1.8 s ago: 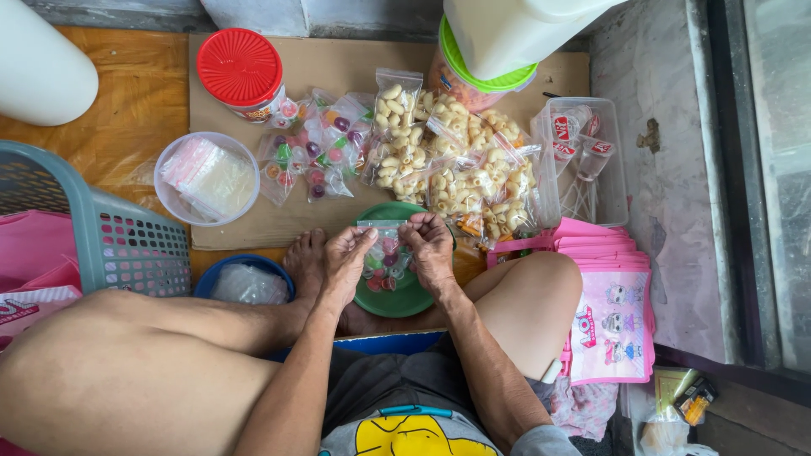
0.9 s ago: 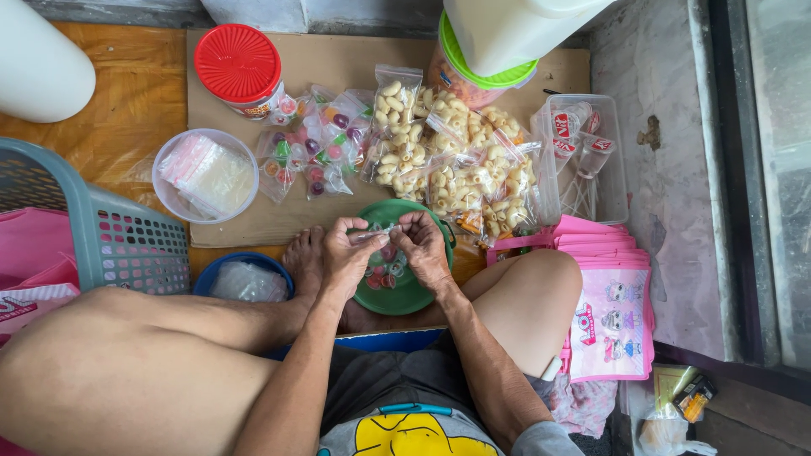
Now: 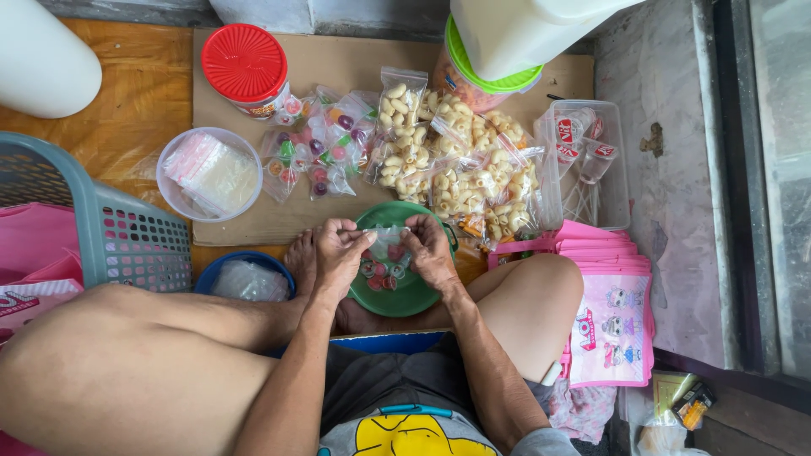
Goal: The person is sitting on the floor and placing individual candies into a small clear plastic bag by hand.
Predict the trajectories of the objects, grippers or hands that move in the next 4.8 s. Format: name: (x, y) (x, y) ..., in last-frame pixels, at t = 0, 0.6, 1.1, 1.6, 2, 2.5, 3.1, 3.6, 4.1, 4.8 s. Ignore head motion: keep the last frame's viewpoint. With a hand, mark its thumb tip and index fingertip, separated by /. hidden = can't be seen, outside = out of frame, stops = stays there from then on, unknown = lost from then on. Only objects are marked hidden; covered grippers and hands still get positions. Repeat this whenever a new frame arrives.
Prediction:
small clear zip bag for candies: (385, 253) (385, 254) (389, 248) (383, 252) (382, 256) (373, 255) (348, 187) stops
left hand: (373, 234)/(354, 227) (370, 234)/(358, 227) (373, 229)/(354, 223) (381, 233)/(364, 222) (378, 235)/(366, 222) (356, 216)/(329, 212) (228, 259)/(208, 220) (231, 275)/(241, 264) (252, 271)/(251, 277) (183, 282)/(176, 281)
right hand: (402, 233)/(406, 224) (401, 246)/(400, 248) (413, 230)/(410, 240) (392, 234)/(391, 237) (394, 235)/(393, 242) (368, 253)/(375, 250) (385, 234)/(388, 225) (389, 267)/(388, 259) (331, 224)/(336, 206) (396, 246)/(394, 241)

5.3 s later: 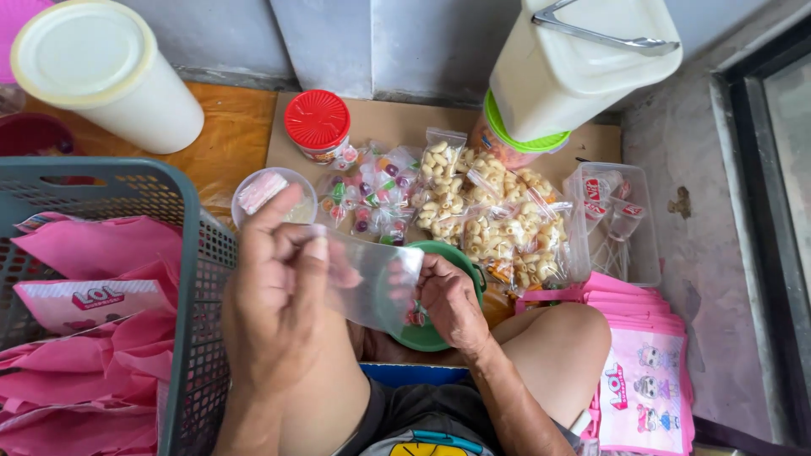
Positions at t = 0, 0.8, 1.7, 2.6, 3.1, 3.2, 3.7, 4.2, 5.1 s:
small clear zip bag for candies: (367, 279) (421, 293) (399, 285) (364, 274) (369, 265) (372, 265) (379, 274) (371, 271) (392, 269)
red jelly candy: hidden hidden hidden hidden hidden hidden (411, 292) (406, 284) (396, 271)
left hand: (316, 243)/(298, 191) (411, 299)/(396, 288) (399, 306)/(399, 294) (377, 254)/(364, 266) (397, 265)/(389, 262) (401, 266)/(391, 263) (406, 269)/(395, 269) (396, 263)/(392, 267) (414, 267)/(405, 267)
right hand: (454, 280)/(401, 261) (431, 290)/(453, 273) (403, 300)/(410, 292) (404, 301)/(405, 294) (385, 330)/(406, 317) (393, 334)/(394, 323) (402, 300)/(405, 288) (412, 279)/(408, 277) (412, 286)/(412, 288)

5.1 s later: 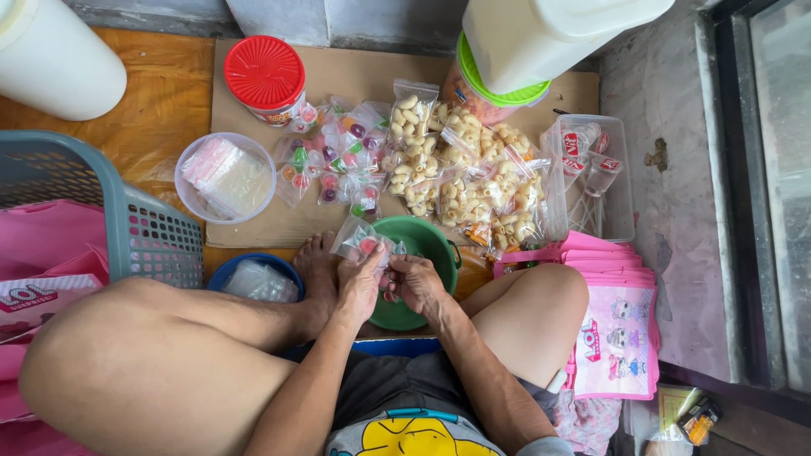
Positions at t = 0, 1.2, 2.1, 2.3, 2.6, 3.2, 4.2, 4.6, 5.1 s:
small clear zip bag for candies: (362, 243) (369, 237) (347, 239) (349, 238) (349, 240) (351, 241) (347, 241) (355, 241) (354, 240)
red jelly candy: (367, 246) (368, 229) (338, 232) (339, 229) (338, 231) hidden (338, 234) (346, 233) (349, 233)
left hand: (386, 241)/(377, 240) (384, 234)/(378, 227) (356, 231)/(335, 230) (357, 228)/(343, 228) (355, 230)/(332, 229) (346, 226)/(343, 230) (361, 237)/(328, 229) (372, 227)/(351, 226) (382, 237)/(354, 226)
right hand: (385, 260)/(386, 262) (393, 265)/(378, 268) (388, 292)/(402, 286) (403, 282)/(416, 275) (391, 277)/(402, 268) (388, 285)/(395, 270) (398, 245)/(397, 245) (387, 253)/(386, 252) (383, 251)/(380, 248)

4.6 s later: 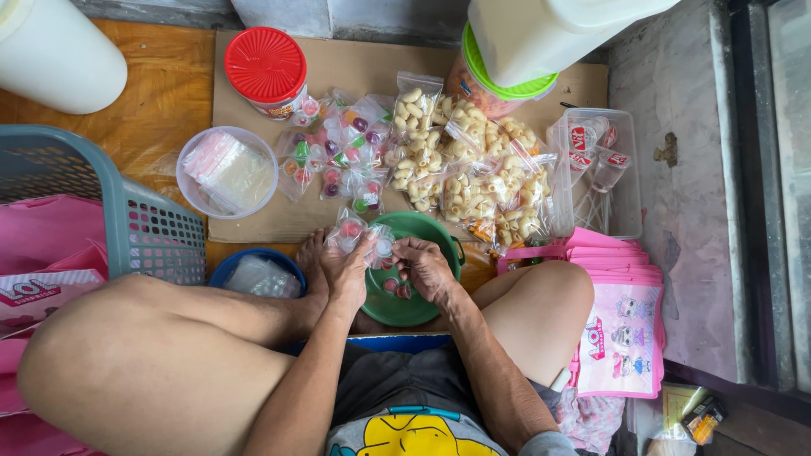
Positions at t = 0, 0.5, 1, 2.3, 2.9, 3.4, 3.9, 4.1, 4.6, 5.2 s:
small clear zip bag for candies: (359, 237) (357, 236) (357, 233) (355, 233) (357, 232) (366, 235) (363, 234) (363, 231) (372, 232) (399, 256)
pink jelly candy: hidden hidden hidden hidden hidden (397, 236) (389, 243) (376, 238) (382, 239) hidden
left hand: (375, 223)/(354, 222) (385, 233)/(358, 221) (372, 223)/(355, 217) (359, 227)/(347, 224) (383, 232)/(353, 221) (389, 234)/(367, 225) (380, 224)/(353, 213) (364, 223)/(344, 222) (375, 229)/(363, 223) (399, 238)/(397, 245)
right hand: (391, 249)/(390, 248) (386, 247)/(384, 245) (370, 254)/(380, 237) (392, 246)/(389, 240) (396, 251)/(392, 239) (396, 243)/(404, 230) (386, 241)/(382, 248) (379, 245)/(385, 239) (390, 235)/(390, 240) (403, 245)/(404, 242)

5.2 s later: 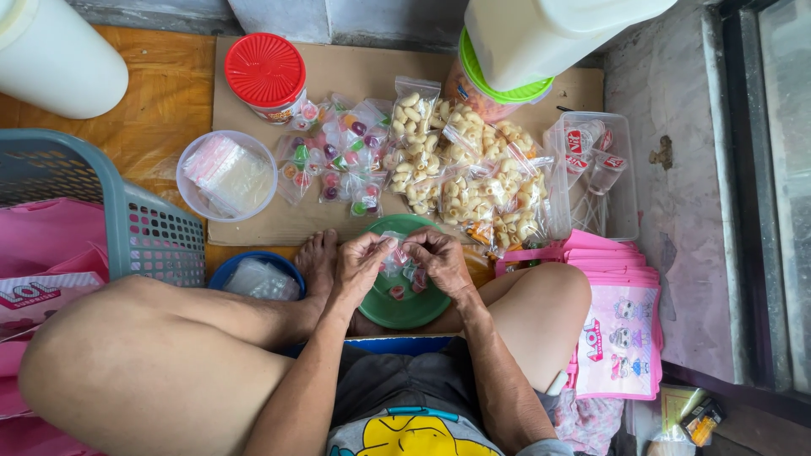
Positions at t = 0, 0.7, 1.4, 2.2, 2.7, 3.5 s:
left hand: (399, 240)/(396, 247) (394, 241)/(394, 239) (388, 239)/(388, 238) (389, 242)/(389, 241) (392, 245)/(391, 244) (392, 248)/(377, 231)
right hand: (403, 247)/(404, 244) (411, 238)/(419, 227) (410, 239)/(420, 230) (401, 249)/(410, 235) (399, 250)/(409, 237) (404, 244)/(417, 239)

